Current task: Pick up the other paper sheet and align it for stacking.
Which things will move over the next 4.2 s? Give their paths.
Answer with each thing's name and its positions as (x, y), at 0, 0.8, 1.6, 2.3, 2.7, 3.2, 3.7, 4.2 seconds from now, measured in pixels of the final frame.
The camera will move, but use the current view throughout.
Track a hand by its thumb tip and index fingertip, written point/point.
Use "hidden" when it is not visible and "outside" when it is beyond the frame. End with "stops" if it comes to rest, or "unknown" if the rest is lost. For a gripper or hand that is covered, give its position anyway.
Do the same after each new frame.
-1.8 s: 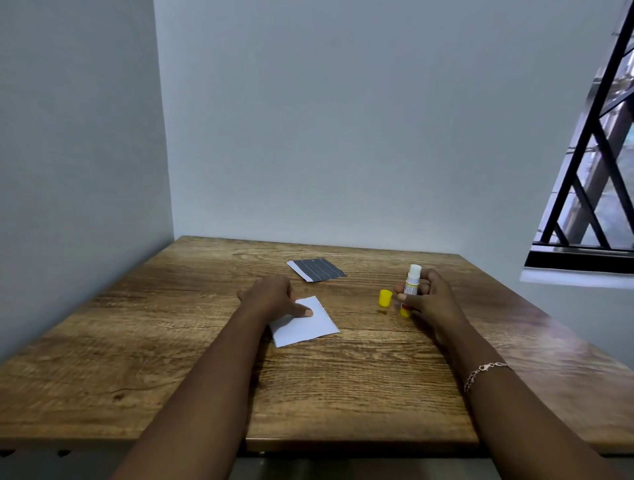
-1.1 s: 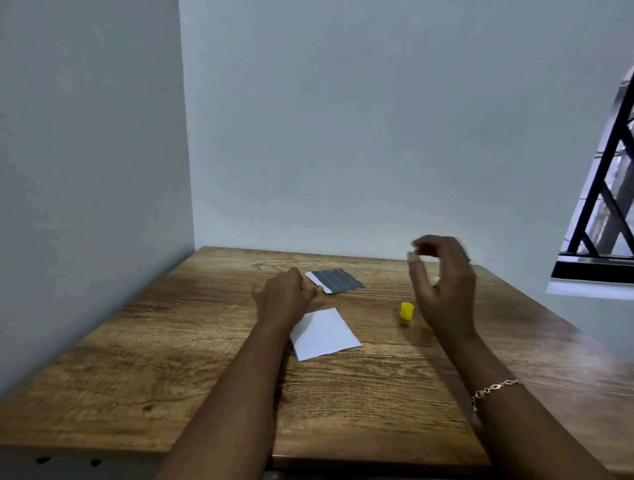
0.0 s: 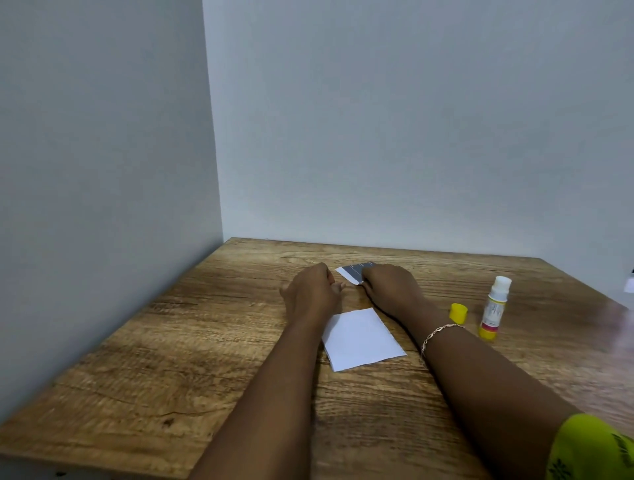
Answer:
plain white paper sheet: (361, 339) (361, 339) (361, 339) (357, 333) (322, 307) (329, 326) (325, 313) (321, 306)
paper sheet with one dark patterned side and one white side: (357, 273) (367, 274) (384, 277) (378, 270) (361, 299) (360, 295) (360, 292) (359, 290)
left hand: (338, 277)/(329, 279) (348, 271)/(343, 275) (328, 280)/(319, 289) (335, 312)/(331, 296) (319, 280)/(327, 270) (326, 273)/(327, 270) (326, 269)/(331, 265) (325, 261)/(335, 256)
right hand: (369, 276)/(369, 280) (399, 248)/(394, 252) (409, 263)/(405, 261) (406, 270)/(401, 264) (385, 284)/(382, 282) (386, 282)/(387, 267) (387, 281)/(382, 275) (386, 281)/(381, 271)

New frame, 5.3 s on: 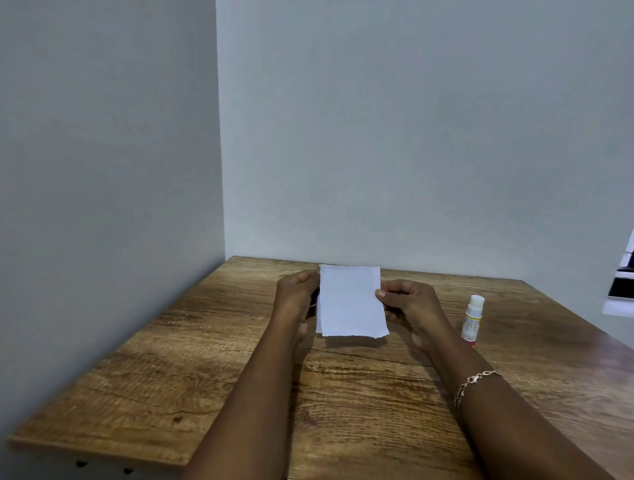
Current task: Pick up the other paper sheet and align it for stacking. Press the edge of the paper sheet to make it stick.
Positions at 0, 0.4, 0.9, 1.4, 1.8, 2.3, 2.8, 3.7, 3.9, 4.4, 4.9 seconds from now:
left hand: (325, 276)/(332, 274) (312, 262)/(331, 273) (325, 265)/(339, 273) (331, 273)/(337, 272) (328, 272)/(336, 271) (326, 273)/(334, 271) (329, 271)/(339, 274) (355, 274)/(356, 273) (355, 274)/(356, 274) (342, 266)/(342, 268) (327, 263)/(326, 259)
right hand: (376, 294)/(373, 289) (376, 293)/(376, 290) (377, 294)/(378, 290) (377, 293)/(381, 290) (377, 290)/(378, 290) (383, 286)/(378, 282) (380, 280)/(380, 273) (365, 276)/(361, 275) (361, 277)/(360, 277) (366, 277)/(365, 279) (381, 273)/(380, 275)

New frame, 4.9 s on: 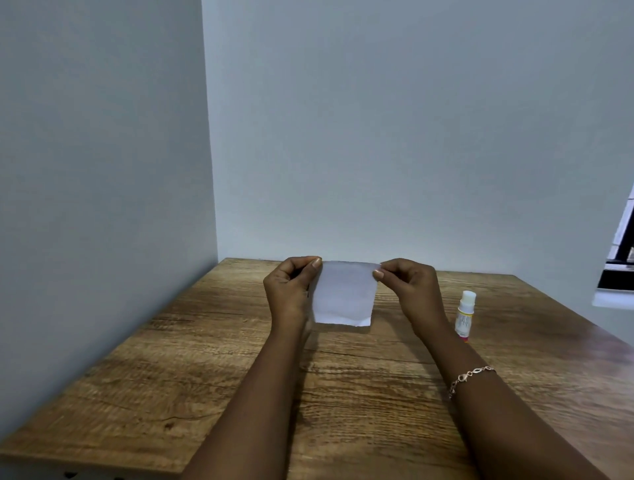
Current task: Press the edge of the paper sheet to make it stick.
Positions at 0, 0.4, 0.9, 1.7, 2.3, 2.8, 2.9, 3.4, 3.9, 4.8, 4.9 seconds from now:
paper sheet with one dark patterned side and one white side: (345, 293) (346, 292) (360, 305) (342, 299) (346, 296) (361, 311) (359, 310) (351, 302) (341, 296) (358, 304) (358, 306)
left hand: (319, 262)/(318, 259) (320, 262)/(318, 260) (357, 272)/(357, 272) (324, 257)/(328, 261) (316, 256)/(319, 255) (359, 277)/(357, 278) (355, 275)/(354, 278) (338, 265)/(341, 270) (321, 259)/(326, 261) (356, 286)/(352, 294) (352, 280)/(350, 289)
right hand: (374, 272)/(373, 273) (372, 271)/(371, 278) (359, 279)/(355, 281) (361, 292)/(362, 298) (369, 278)/(371, 283) (362, 281)/(364, 287) (361, 282)/(362, 286) (353, 292)/(361, 301) (360, 299)/(361, 306) (365, 283)/(364, 284) (362, 283)/(361, 284)

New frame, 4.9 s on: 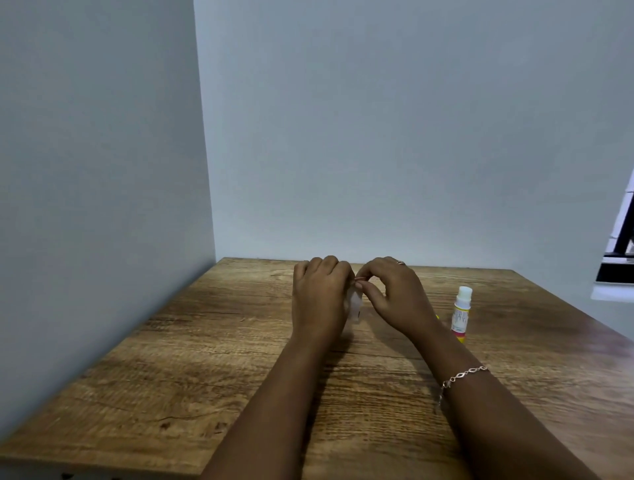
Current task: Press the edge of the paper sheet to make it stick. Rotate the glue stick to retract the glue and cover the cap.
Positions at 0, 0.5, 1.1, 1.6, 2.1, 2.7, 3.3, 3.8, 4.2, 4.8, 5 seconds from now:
paper sheet with one dark patterned side and one white side: (355, 303) (349, 296) (339, 300) (339, 309) (334, 326) (343, 325) (313, 319) stops
white and yellow glue stick: (461, 315) (461, 315) (461, 315) (461, 315) (461, 315) (461, 315) (461, 315) (462, 317) (408, 295) (386, 280) (387, 283)
left hand: (348, 277)/(346, 287) (335, 268)/(337, 273) (313, 262)/(313, 267) (309, 284)/(298, 283) (320, 311)/(314, 305) (337, 312)/(317, 292) (362, 330)/(341, 304) (364, 333)/(341, 307) (366, 292)/(353, 277) (389, 283)/(392, 278) (392, 285)/(394, 280)
right hand: (358, 280)/(357, 281) (354, 291)/(364, 303) (362, 286)/(365, 293) (348, 303)/(351, 288) (338, 321)/(345, 313) (355, 316)/(353, 292) (466, 305)/(478, 279) (450, 329)/(451, 309) (399, 306)/(403, 298) (381, 310)/(374, 292) (382, 312)/(377, 294)

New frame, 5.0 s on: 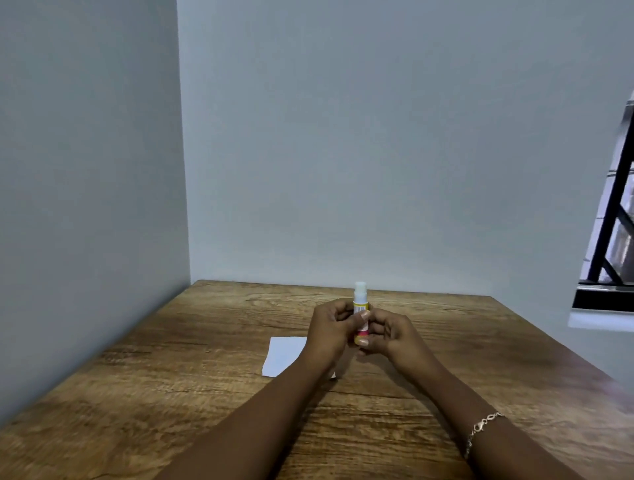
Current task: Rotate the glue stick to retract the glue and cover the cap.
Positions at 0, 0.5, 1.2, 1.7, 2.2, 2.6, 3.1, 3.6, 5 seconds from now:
right hand: (356, 343)/(350, 324) (347, 341)/(340, 319) (345, 351)/(345, 324) (347, 355)/(344, 325) (347, 358)/(343, 324) (351, 360)/(343, 323) (348, 357)/(342, 323) (347, 350)/(340, 332) (356, 352)/(341, 334)

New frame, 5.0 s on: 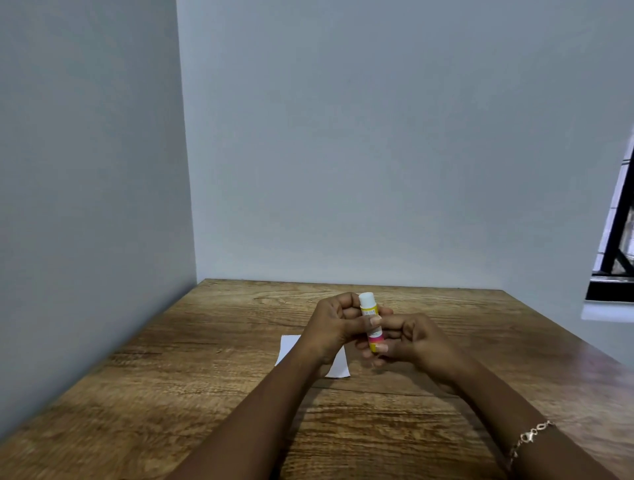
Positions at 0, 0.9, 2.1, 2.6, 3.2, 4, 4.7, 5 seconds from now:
white and yellow glue stick: (371, 322) (369, 320) (371, 326) (370, 325) (372, 320) (369, 318) (358, 322) (360, 324)
yellow glue cap: hidden hidden hidden hidden hidden hidden (422, 351) (420, 336)
left hand: (379, 321)/(379, 311) (378, 320)/(377, 309) (380, 323)/(380, 312) (379, 321)/(381, 312) (388, 322)/(373, 312) (384, 313)/(360, 309) (376, 317)/(360, 309) (378, 323)/(364, 315)
right hand: (371, 349)/(356, 332) (365, 349)/(352, 330) (370, 355)/(355, 342) (371, 351)/(354, 342) (361, 356)/(354, 333) (363, 346)/(358, 327) (420, 364)/(415, 343) (418, 342)/(417, 333)

